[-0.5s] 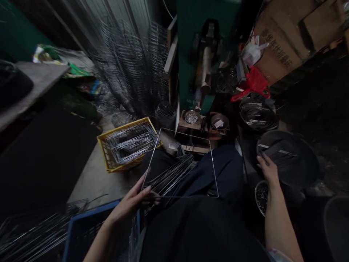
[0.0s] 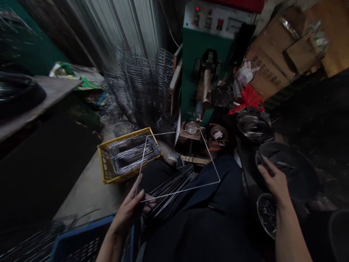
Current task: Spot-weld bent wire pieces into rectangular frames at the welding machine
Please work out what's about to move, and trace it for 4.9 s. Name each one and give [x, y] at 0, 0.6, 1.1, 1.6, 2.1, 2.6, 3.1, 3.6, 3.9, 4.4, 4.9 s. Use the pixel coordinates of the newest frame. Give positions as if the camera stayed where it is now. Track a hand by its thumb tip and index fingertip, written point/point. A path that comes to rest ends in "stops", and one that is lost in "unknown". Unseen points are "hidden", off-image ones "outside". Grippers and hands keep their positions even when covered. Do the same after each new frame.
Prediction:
rectangular wire frame: [179, 164] [191, 164] [201, 162] [203, 159] [205, 160] [205, 156] [204, 155] [205, 154] [206, 153] [197, 111] [194, 106]
straight metal crossbar: [261, 157] [212, 158] [200, 158] [205, 158] [205, 157] [205, 154] [204, 154] [206, 153] [206, 152] [197, 110] [195, 104]
left hand: [146, 194]/[139, 179] [163, 190]/[157, 174] [174, 185]/[166, 171] [174, 183]/[167, 168] [176, 183]/[168, 169] [176, 181]/[168, 167] [177, 180]/[169, 165] [182, 181]/[171, 164] [180, 181]/[171, 165] [179, 128]/[172, 119] [179, 120]/[171, 114]
right hand: [260, 167]/[263, 158] [214, 188]/[209, 171] [202, 189]/[199, 171] [208, 194]/[203, 175] [211, 195]/[203, 175] [212, 192]/[203, 173] [211, 190]/[203, 172] [212, 189]/[205, 171] [212, 187]/[205, 170] [204, 131]/[205, 121] [203, 121]/[204, 114]

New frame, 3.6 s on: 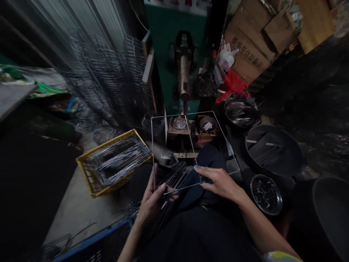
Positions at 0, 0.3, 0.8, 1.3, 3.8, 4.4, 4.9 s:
rectangular wire frame: [192, 149] [192, 148] [178, 104] [174, 98] hidden hidden [198, 140]
straight metal crossbar: [193, 148] [192, 147] [177, 102] [174, 96] hidden hidden hidden
left hand: [168, 184]/[156, 166] [167, 184]/[156, 167] [160, 125]/[151, 116] [159, 116]/[149, 110] unknown
right hand: [203, 184]/[193, 167] [203, 182]/[193, 167] [189, 124]/[188, 113] [187, 114]/[187, 106] [261, 170]/[262, 172] [248, 165]/[248, 158] [241, 160]/[238, 160]

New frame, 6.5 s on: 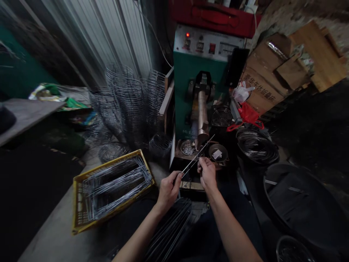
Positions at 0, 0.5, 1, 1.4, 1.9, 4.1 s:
rectangular wire frame: [196, 155] [195, 154] [196, 154] [200, 149] [197, 151] hidden
small metal piece: [198, 157] [198, 154] [199, 154] [203, 151] [199, 151] hidden
left hand: [182, 175]/[184, 175] [181, 172]/[183, 172] [181, 172]/[184, 173] [186, 166]/[189, 167] [185, 164]/[187, 165] [145, 247]/[149, 247]
right hand: [200, 158]/[200, 162] [198, 155]/[199, 160] [199, 155]/[200, 160] [203, 151]/[205, 157] [202, 150]/[203, 155] [282, 201]/[284, 202]

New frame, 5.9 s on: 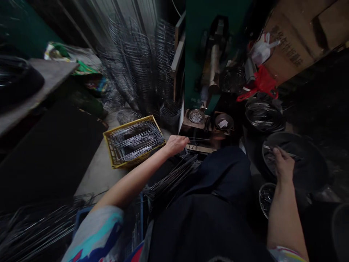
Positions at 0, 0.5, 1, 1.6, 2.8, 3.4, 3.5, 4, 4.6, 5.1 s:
rectangular wire frame: [195, 146] [220, 166] [210, 173] [202, 154] [207, 149] [209, 148] [209, 148] [209, 146] [209, 143] [211, 143]
straight metal crossbar: [274, 149] [294, 150] [288, 151] [221, 150] [207, 148] [209, 147] [209, 146] [209, 144] [210, 143] [211, 141]
left hand: [188, 143]/[186, 144] [175, 161]/[177, 158] [177, 181]/[174, 170] [175, 174]/[168, 161] [177, 174]/[168, 160] [178, 174]/[169, 159] [178, 174]/[169, 159] [178, 171]/[169, 157] [181, 170]/[171, 155] [184, 170]/[173, 155]
right hand: [272, 149]/[275, 146] [291, 154]/[295, 149] [280, 160]/[286, 154] [221, 179]/[217, 162] [208, 185]/[203, 167] [212, 186]/[206, 166] [212, 185]/[206, 166] [212, 183]/[207, 164] [213, 180]/[208, 162] [214, 179]/[209, 160]

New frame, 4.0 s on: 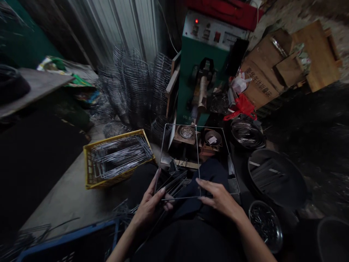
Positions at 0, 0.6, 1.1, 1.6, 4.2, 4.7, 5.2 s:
rectangular wire frame: [198, 161] [198, 158] [200, 158] [196, 135] [209, 137] [200, 142] [192, 147]
straight metal crossbar: [198, 159] [199, 158] [200, 156] [197, 136] hidden hidden hidden
left hand: [166, 187]/[157, 173] [168, 187]/[159, 171] [171, 187]/[161, 171] [173, 156]/[164, 143] unknown
right hand: [201, 200]/[196, 179] [201, 197]/[196, 177] [202, 196]/[198, 176] [198, 162]/[199, 147] [249, 167]/[242, 162] [260, 211]/[258, 207] [270, 211]/[268, 211]

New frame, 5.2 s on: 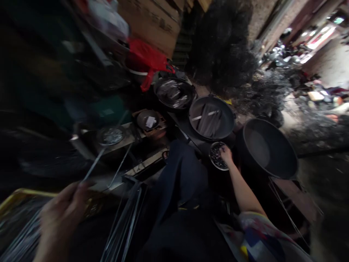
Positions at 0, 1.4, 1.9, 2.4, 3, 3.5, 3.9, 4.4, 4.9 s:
rectangular wire frame: [109, 164] [65, 154] [59, 154] [59, 151] [69, 144] [72, 140] [77, 163] hidden outside
small metal piece: [221, 149] [77, 153] [72, 149] [70, 145] [77, 140] [77, 136] hidden hidden hidden
left hand: [91, 182]/[95, 181] [46, 195]/[68, 195] [40, 191]/[65, 191] [41, 186]/[63, 187] [46, 177]/[69, 178] [45, 167]/[69, 170] [61, 190]/[70, 192] unknown
right hand: [222, 149]/[221, 149] [70, 154]/[83, 154] [65, 149]/[84, 151] [64, 147]/[82, 147] [69, 140]/[85, 141] [73, 133]/[87, 136] [134, 159]/[142, 156] [149, 160]/[154, 156] [154, 156]/[158, 151]

